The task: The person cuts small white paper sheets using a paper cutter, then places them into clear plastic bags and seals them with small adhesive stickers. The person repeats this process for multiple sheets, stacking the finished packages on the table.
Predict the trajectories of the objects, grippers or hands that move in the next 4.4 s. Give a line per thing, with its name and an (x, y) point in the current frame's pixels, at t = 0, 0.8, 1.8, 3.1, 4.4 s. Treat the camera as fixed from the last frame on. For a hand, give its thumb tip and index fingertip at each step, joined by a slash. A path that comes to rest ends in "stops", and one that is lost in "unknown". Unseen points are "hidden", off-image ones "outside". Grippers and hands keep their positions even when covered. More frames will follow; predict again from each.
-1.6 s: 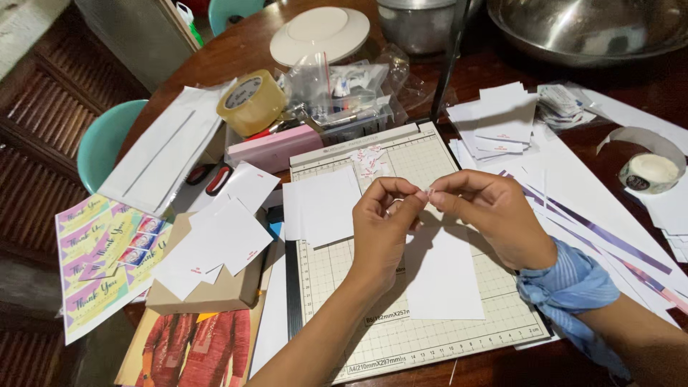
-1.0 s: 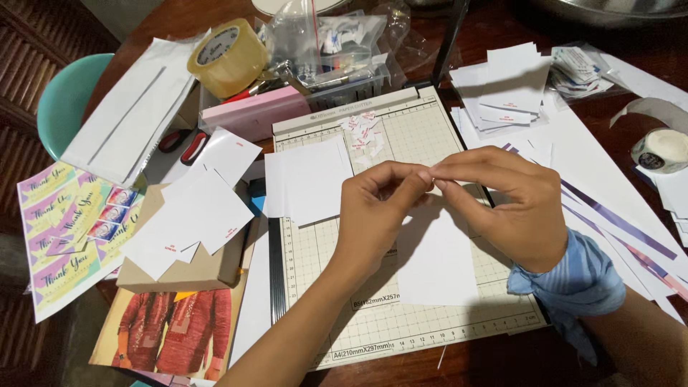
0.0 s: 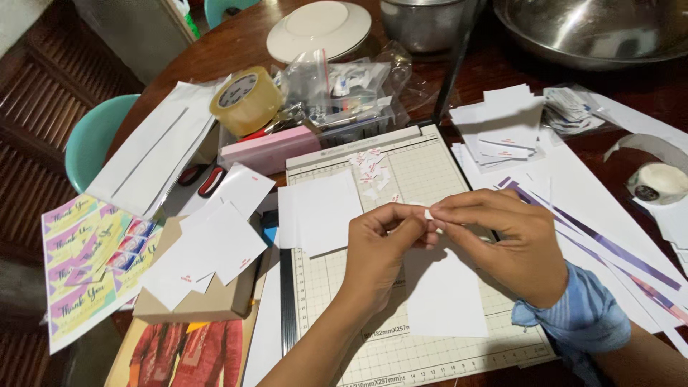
small white paper sheet: (445, 288) (445, 288) (445, 288) (445, 288) (465, 309)
small white sticker with red print: (430, 216) (433, 217) (442, 234) (443, 277) hidden
left hand: (421, 216)/(430, 217) (421, 217)/(431, 217) (435, 236)/(440, 240) (435, 288)/(431, 287) (341, 257)/(339, 233)
right hand: (442, 229)/(437, 214) (445, 231)/(439, 216) (448, 244)/(441, 233) (472, 320)/(448, 268) (507, 369)/(476, 338)

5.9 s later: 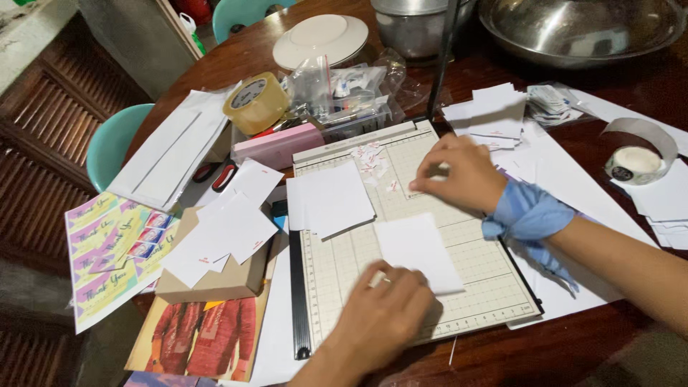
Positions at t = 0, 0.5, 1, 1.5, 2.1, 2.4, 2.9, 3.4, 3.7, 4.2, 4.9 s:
small white paper sheet: (419, 253) (444, 251) stops
small white sticker with red print: (412, 189) (454, 173) (442, 214) (440, 201) (445, 194) (437, 194) (432, 192) (434, 194) (433, 197) (451, 209) (477, 245)
left hand: (420, 296)/(418, 291) (439, 239)/(444, 239) (438, 217)/(438, 218) (432, 204)/(436, 204) (435, 204)/(434, 206) (435, 202)/(436, 202) (430, 209)/(436, 211) (429, 214)/(436, 210) (426, 215)/(434, 211) (430, 220)/(435, 218) (463, 249)/(457, 243)
right hand: (417, 194)/(423, 181) (464, 176)/(459, 169) (457, 230)/(455, 204) (454, 198)/(446, 189) (456, 204)/(448, 194) (450, 215)/(440, 200) (446, 212)/(436, 196) (448, 217)/(438, 200) (447, 216)/(436, 200) (470, 204)/(461, 197) (485, 260)/(484, 262)

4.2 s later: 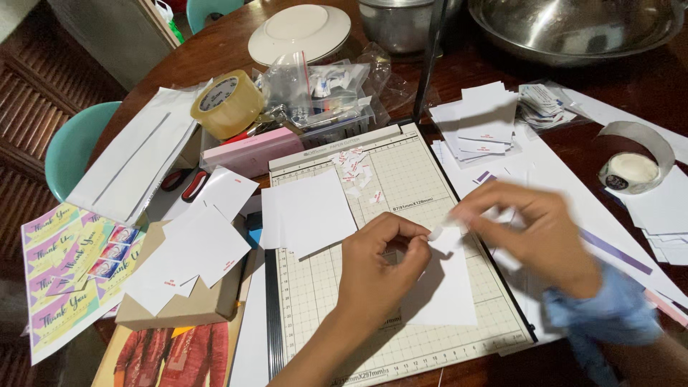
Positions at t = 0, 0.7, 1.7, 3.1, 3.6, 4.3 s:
small white sticker with red print: (445, 235) (470, 273) hidden hidden hidden hidden
left hand: (422, 242)/(427, 238) (458, 284)/(451, 276) (434, 300)/(421, 297) (445, 318)/(430, 311) (374, 204)/(371, 200) (381, 196)/(378, 185)
right hand: (467, 222)/(457, 213) (483, 286)/(482, 286) (478, 352)/(448, 312) (494, 128)/(492, 123) (518, 91)/(512, 77) (486, 166)/(481, 149)

